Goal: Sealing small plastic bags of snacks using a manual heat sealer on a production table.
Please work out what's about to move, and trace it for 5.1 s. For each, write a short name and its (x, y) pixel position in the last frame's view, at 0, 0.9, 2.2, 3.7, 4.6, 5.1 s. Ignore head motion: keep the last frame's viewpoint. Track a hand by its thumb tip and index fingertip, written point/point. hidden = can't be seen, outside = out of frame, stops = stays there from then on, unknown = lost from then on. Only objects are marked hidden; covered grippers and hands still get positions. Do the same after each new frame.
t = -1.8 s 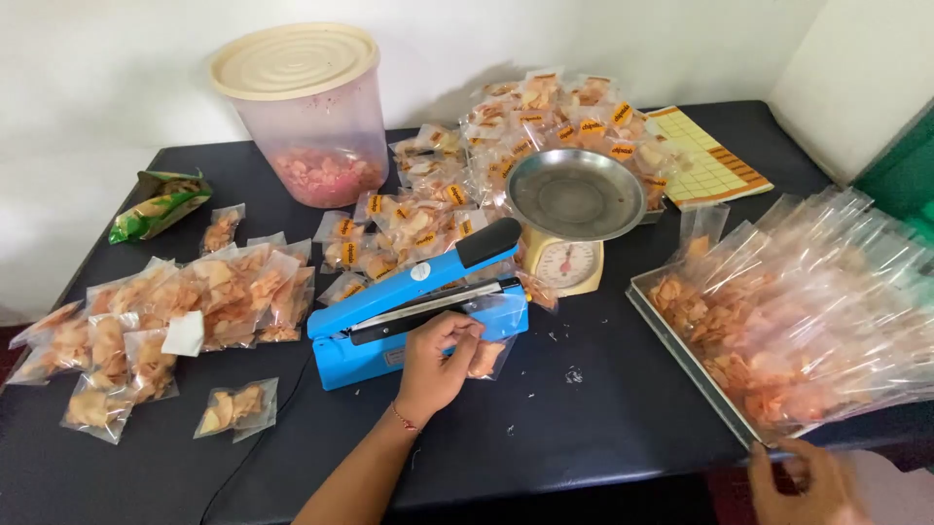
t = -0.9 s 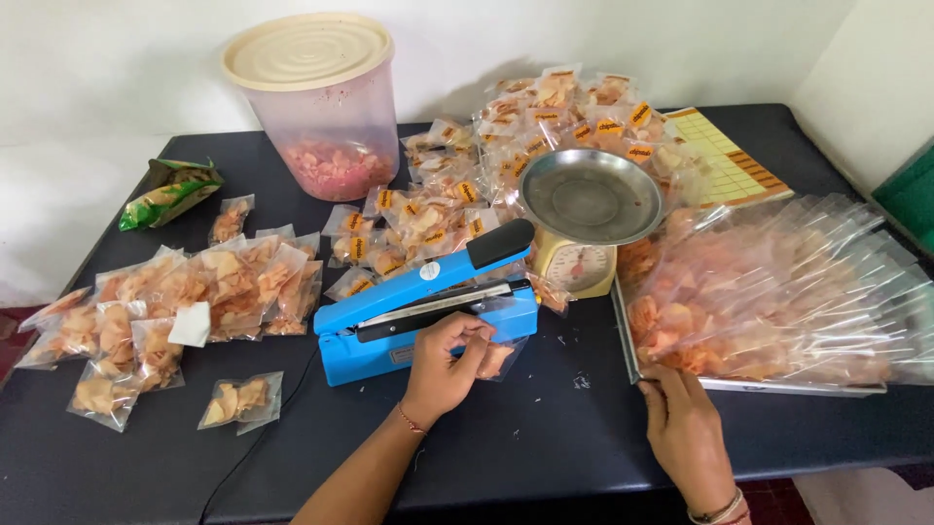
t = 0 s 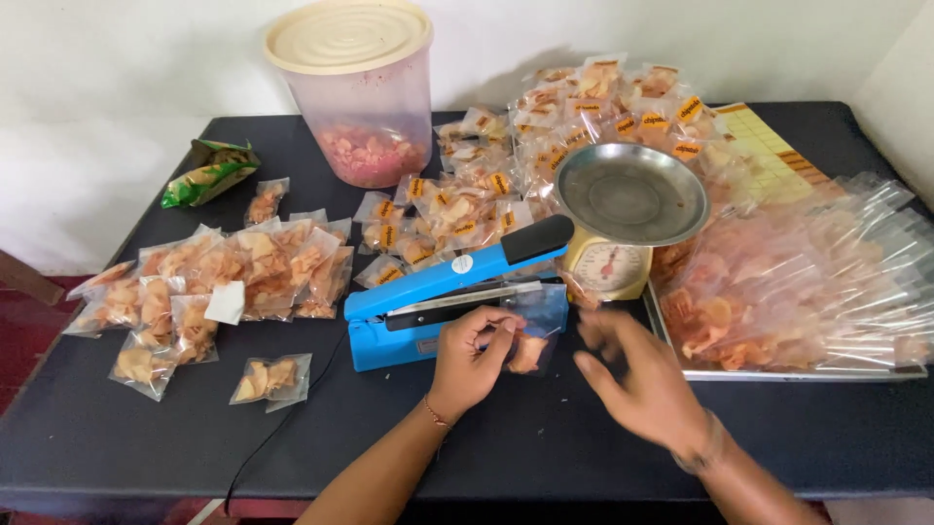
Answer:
small clear bag of chips: (533, 335) (538, 330) (538, 347) (501, 342) stops
left hand: (512, 322)/(522, 323) (525, 333)/(522, 306) (541, 341)/(552, 330) (491, 310)/(510, 325) (484, 304)/(504, 320) (482, 304)/(502, 321)
right hand: (583, 360)/(583, 322) (560, 337)/(558, 311) (565, 325)/(567, 310) (549, 288)/(551, 247) (549, 300)/(551, 258) (559, 296)/(555, 257)

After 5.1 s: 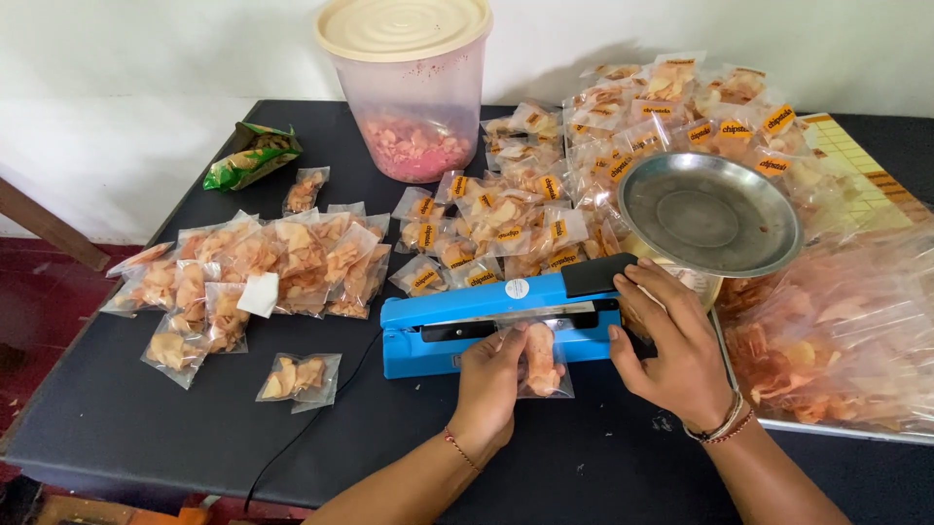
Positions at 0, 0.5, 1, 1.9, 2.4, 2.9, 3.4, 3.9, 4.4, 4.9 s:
left hand: (527, 321)/(546, 341) (526, 323)/(543, 337) (526, 342)/(555, 336) (526, 361)/(541, 340) (557, 394)/(542, 354) (556, 404)/(533, 359) (558, 398)/(533, 365) (557, 397)/(541, 357) stops
right hand: (618, 324)/(618, 281) (620, 326)/(618, 287) (624, 322)/(615, 292) (622, 309)/(604, 274) (632, 314)/(612, 284) (651, 314)/(613, 287) (651, 305)/(613, 291) (641, 314)/(614, 289) (634, 318)/(613, 290) (631, 320)/(613, 290)

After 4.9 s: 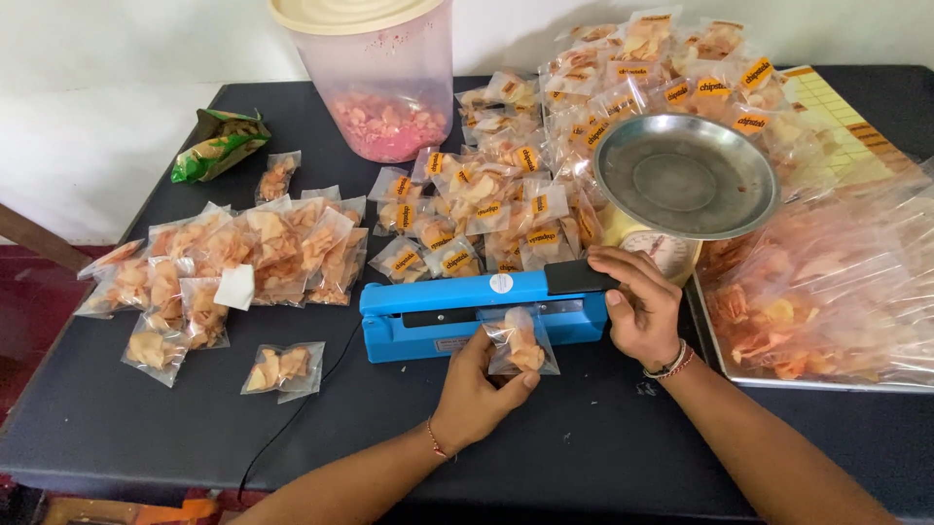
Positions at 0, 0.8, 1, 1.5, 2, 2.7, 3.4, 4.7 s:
left hand: (536, 370)/(526, 338) (519, 354)/(520, 327) (518, 346)/(521, 340) (510, 341)/(518, 349) (507, 341)/(517, 348) (504, 340)/(512, 352) (504, 342)/(516, 350) (492, 341)/(483, 318)
right hand: (608, 291)/(591, 262) (618, 318)/(622, 243) (617, 320)/(624, 245) (600, 329)/(616, 245) (606, 318)/(601, 247) (601, 300)/(598, 267) (602, 296)/(597, 268) (615, 312)/(601, 253)

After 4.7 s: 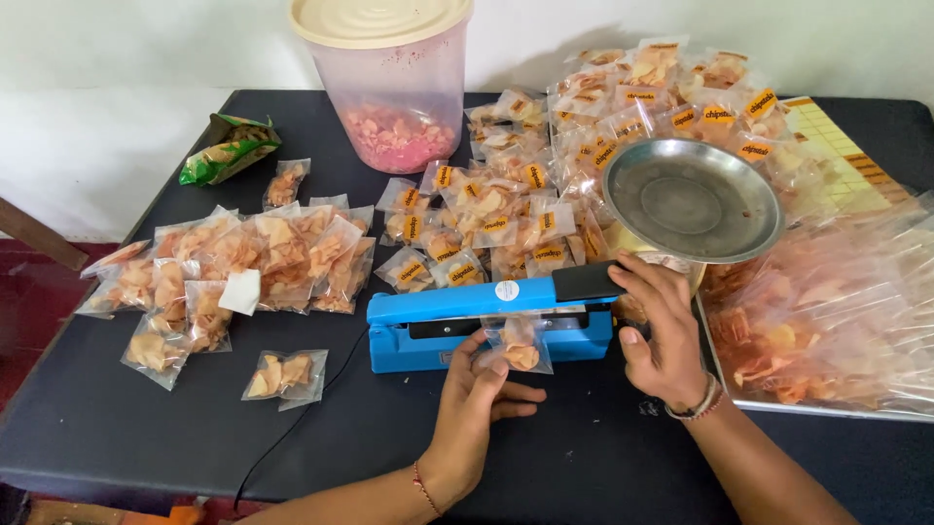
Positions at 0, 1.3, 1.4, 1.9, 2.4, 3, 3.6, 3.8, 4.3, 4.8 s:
left hand: (501, 355)/(490, 331) (519, 370)/(493, 326) (519, 367)/(493, 328) (518, 367)/(504, 342) (515, 362)/(505, 340) (513, 363)/(504, 341) (512, 364)/(493, 333) (511, 363)/(494, 332) (517, 361)/(495, 330) (520, 358)/(496, 328)
right hand: (625, 331)/(612, 272) (635, 334)/(650, 262) (633, 334)/(648, 263) (602, 345)/(625, 266) (591, 341)/(608, 274) (594, 327)/(607, 288) (583, 331)/(607, 291) stops

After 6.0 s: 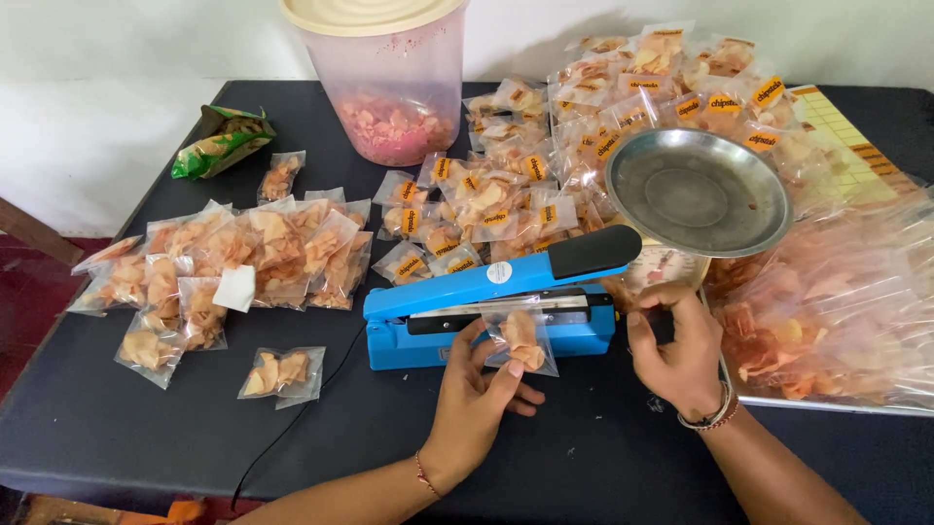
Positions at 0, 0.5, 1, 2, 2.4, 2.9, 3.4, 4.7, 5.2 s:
small clear bag of chips: (520, 338) (515, 342) (432, 360) (425, 367) (427, 367) (429, 365) (426, 363) (434, 361) (435, 361)
blue heat sealer: (490, 312) (492, 314) (439, 320) (435, 326) stops
left hand: (518, 362)/(493, 320) (510, 363)/(488, 317) (414, 373)/(409, 335) (409, 361)/(424, 344) (414, 358)/(424, 342) (420, 356)/(420, 343) (426, 354)/(420, 339) (434, 349)/(429, 332) (430, 345)/(442, 332)
right hand: (641, 311)/(646, 303) (591, 354)/(595, 279) (528, 399)/(556, 307) (567, 384)/(567, 371) (565, 381)/(566, 374) (565, 387)/(568, 373) (564, 390)/(568, 374) (524, 405)/(536, 323) (525, 405)/(535, 323)

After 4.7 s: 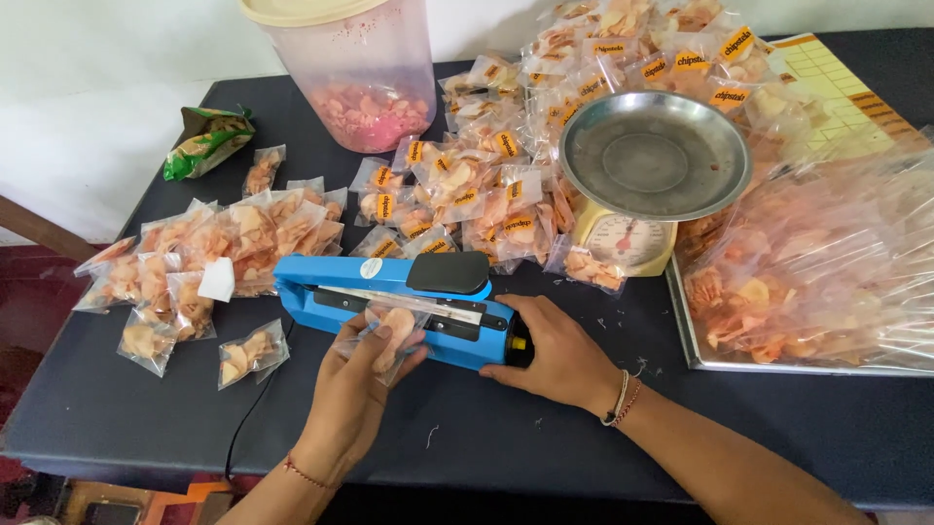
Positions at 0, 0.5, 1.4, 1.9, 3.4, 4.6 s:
small clear bag of chips: (388, 337) (389, 336) (383, 332) (431, 369) (480, 412) (480, 402)
blue heat sealer: (395, 308) (397, 307) (405, 305) (448, 299) stops
left hand: (384, 324)/(386, 310) (380, 321)/(399, 309) (368, 326)/(401, 318) (431, 393)/(429, 357) (475, 381)/(478, 380) (474, 373)/(484, 380)
right hand: (485, 377)/(497, 297) (486, 376)/(497, 297) (494, 371)/(501, 295) (547, 346)/(541, 276) (497, 391)/(497, 383) (498, 372)/(500, 379)

